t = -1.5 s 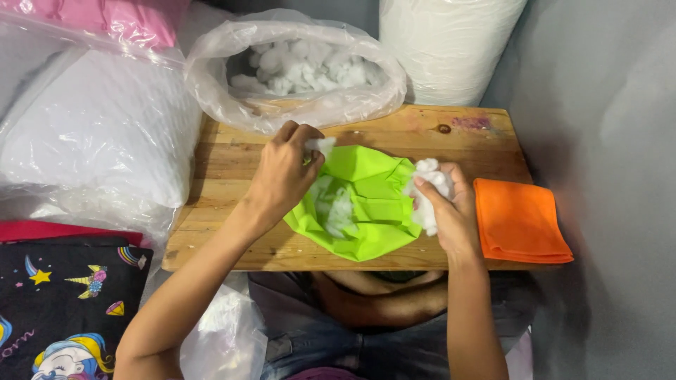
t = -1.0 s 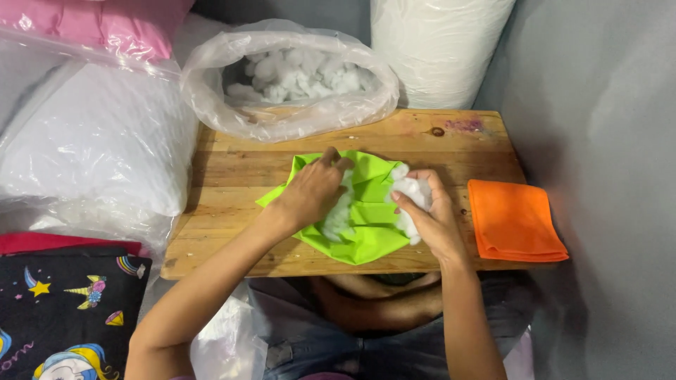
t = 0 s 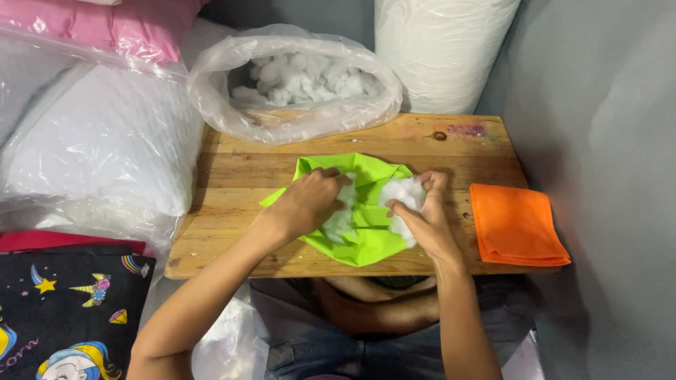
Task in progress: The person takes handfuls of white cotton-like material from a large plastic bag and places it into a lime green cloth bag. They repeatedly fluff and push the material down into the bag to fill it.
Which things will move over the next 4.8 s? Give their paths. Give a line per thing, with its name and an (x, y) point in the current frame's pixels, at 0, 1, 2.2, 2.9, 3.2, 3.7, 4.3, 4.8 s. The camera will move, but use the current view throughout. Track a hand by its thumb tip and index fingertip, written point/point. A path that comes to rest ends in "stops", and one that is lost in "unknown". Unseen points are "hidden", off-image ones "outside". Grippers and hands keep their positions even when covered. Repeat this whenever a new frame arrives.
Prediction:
handful of white stuffing: (402, 205) (381, 203) (390, 202) (418, 206) (412, 203) (386, 207) (387, 210) (378, 195)
left hand: (343, 206)/(349, 187) (358, 181)/(363, 177) (327, 215)/(325, 211) (327, 154)/(336, 145) (346, 224)/(346, 204) (382, 206)/(374, 168) (323, 195)/(338, 172) (384, 206)/(369, 172)
right hand: (391, 200)/(419, 178) (373, 191)/(376, 183) (381, 189)/(385, 189) (409, 184)/(416, 180) (415, 199)/(436, 175) (372, 205)/(383, 187) (371, 225)/(381, 186) (377, 203)/(387, 187)

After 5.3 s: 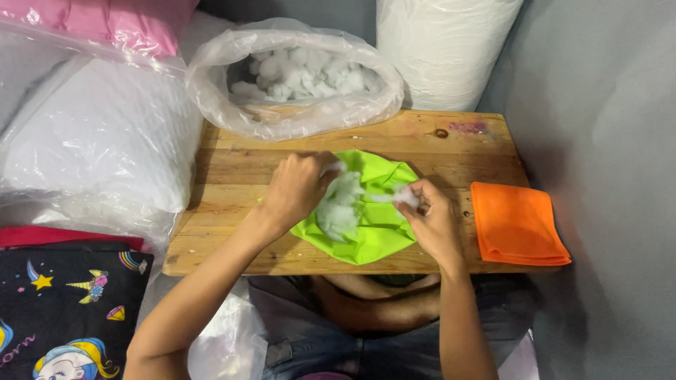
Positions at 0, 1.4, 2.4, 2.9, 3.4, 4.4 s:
handful of white stuffing: (405, 197) (412, 180) (409, 187) (378, 195) (395, 188) (341, 192)
left hand: (336, 174)/(336, 166) (343, 201)/(346, 195) (358, 243)/(360, 201) (359, 198)/(362, 185) (357, 206)/(355, 193) (327, 146)/(320, 143)
right hand: (398, 206)/(404, 194) (404, 187)/(420, 169) (406, 192)/(415, 195) (375, 200)/(388, 183) (394, 191)/(398, 185) (327, 215)/(325, 187)

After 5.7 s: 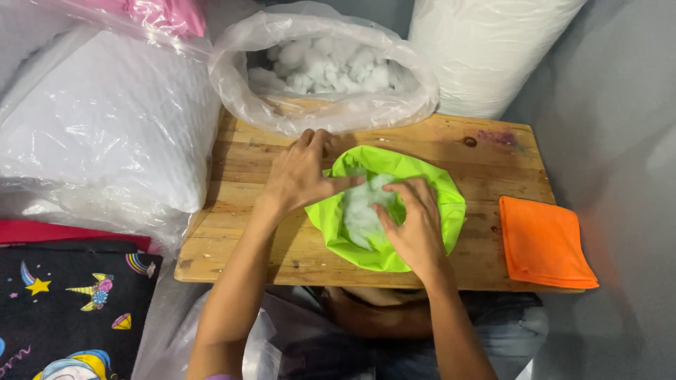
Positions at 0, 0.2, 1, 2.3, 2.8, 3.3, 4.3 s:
lime green cloth bag: (387, 209) (392, 209) (388, 211) (376, 208) (373, 204) (395, 220) (391, 217)
left hand: (362, 183)/(332, 150) (348, 209)/(340, 165) (347, 199)/(354, 157) (327, 189)/(338, 154) (327, 188)/(341, 149) (344, 204)/(360, 168) (347, 202)/(359, 168)
right hand: (376, 207)/(384, 189) (357, 228)/(348, 204) (341, 207)/(340, 206) (350, 246)/(352, 216) (339, 234)/(326, 225) (395, 222)/(408, 200) (358, 246)/(344, 221)

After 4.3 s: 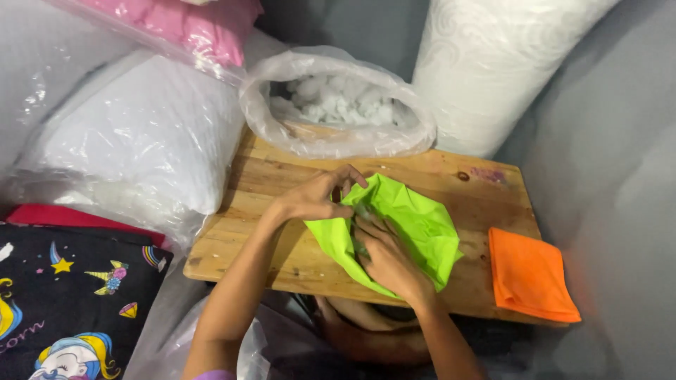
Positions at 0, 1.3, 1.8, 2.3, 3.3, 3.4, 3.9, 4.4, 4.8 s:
lime green cloth bag: (387, 234) (371, 225) (377, 226) stops
large clear plastic bag of stuffing: (337, 104) (337, 104) (337, 104) (337, 97) (310, 82) (311, 81) (309, 78) (312, 83) (312, 89)
left hand: (348, 213)/(361, 186) (344, 184)/(329, 170) (318, 125)/(316, 120) (301, 102)/(306, 101) (279, 85)/(284, 82) (282, 83)/(287, 81) (287, 80)/(293, 82) (293, 83)/(295, 81) (300, 86)/(302, 82)
right hand: (355, 257)/(344, 232) (422, 235)/(412, 202) unknown

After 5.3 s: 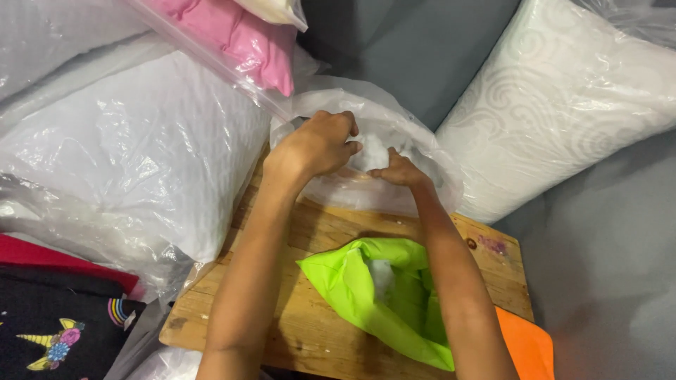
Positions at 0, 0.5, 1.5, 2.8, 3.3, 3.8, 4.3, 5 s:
large clump of white stuffing: (374, 153) (387, 147) (511, 310) (492, 318) (531, 343) (516, 341) (526, 336) (473, 338)
large clear plastic bag of stuffing: (367, 148) (381, 147) (418, 185) stops
left hand: (354, 143)/(351, 134) (358, 151)/(352, 143) (488, 296)/(485, 290) (468, 316)/(463, 293) (457, 263)/(451, 258) (445, 319)/(456, 277) (448, 295)/(451, 281) (481, 306)/(478, 281)
right hand: (370, 173)/(387, 152) (400, 160)/(400, 144) (486, 308)/(510, 276) (464, 320)/(487, 293) (497, 331)/(510, 321) (489, 335)/(502, 331) (501, 325)/(505, 315) (466, 316)/(459, 301)

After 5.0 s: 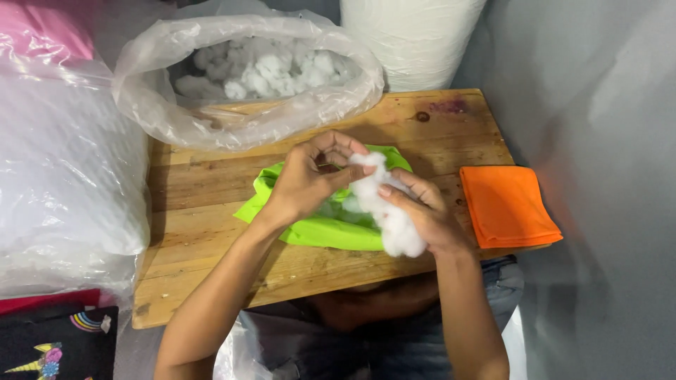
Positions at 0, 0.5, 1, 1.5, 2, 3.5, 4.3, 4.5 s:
large clump of white stuffing: (388, 206) (437, 169) (410, 208) (411, 214) (467, 229) (444, 214) (403, 219) (439, 217)
left hand: (373, 172)/(368, 149) (353, 178)/(358, 167) (384, 177)/(370, 140) (355, 158)/(355, 145) (353, 164)/(347, 145) (356, 202)/(343, 160) (349, 148)/(349, 136) (333, 132)/(332, 114)
right hand: (378, 189)/(373, 178) (437, 147)/(437, 139) (396, 198)/(403, 182) (396, 199)/(396, 191) (451, 212)/(455, 201) (436, 193)/(442, 177) (384, 200)/(395, 181) (421, 189)/(428, 178)

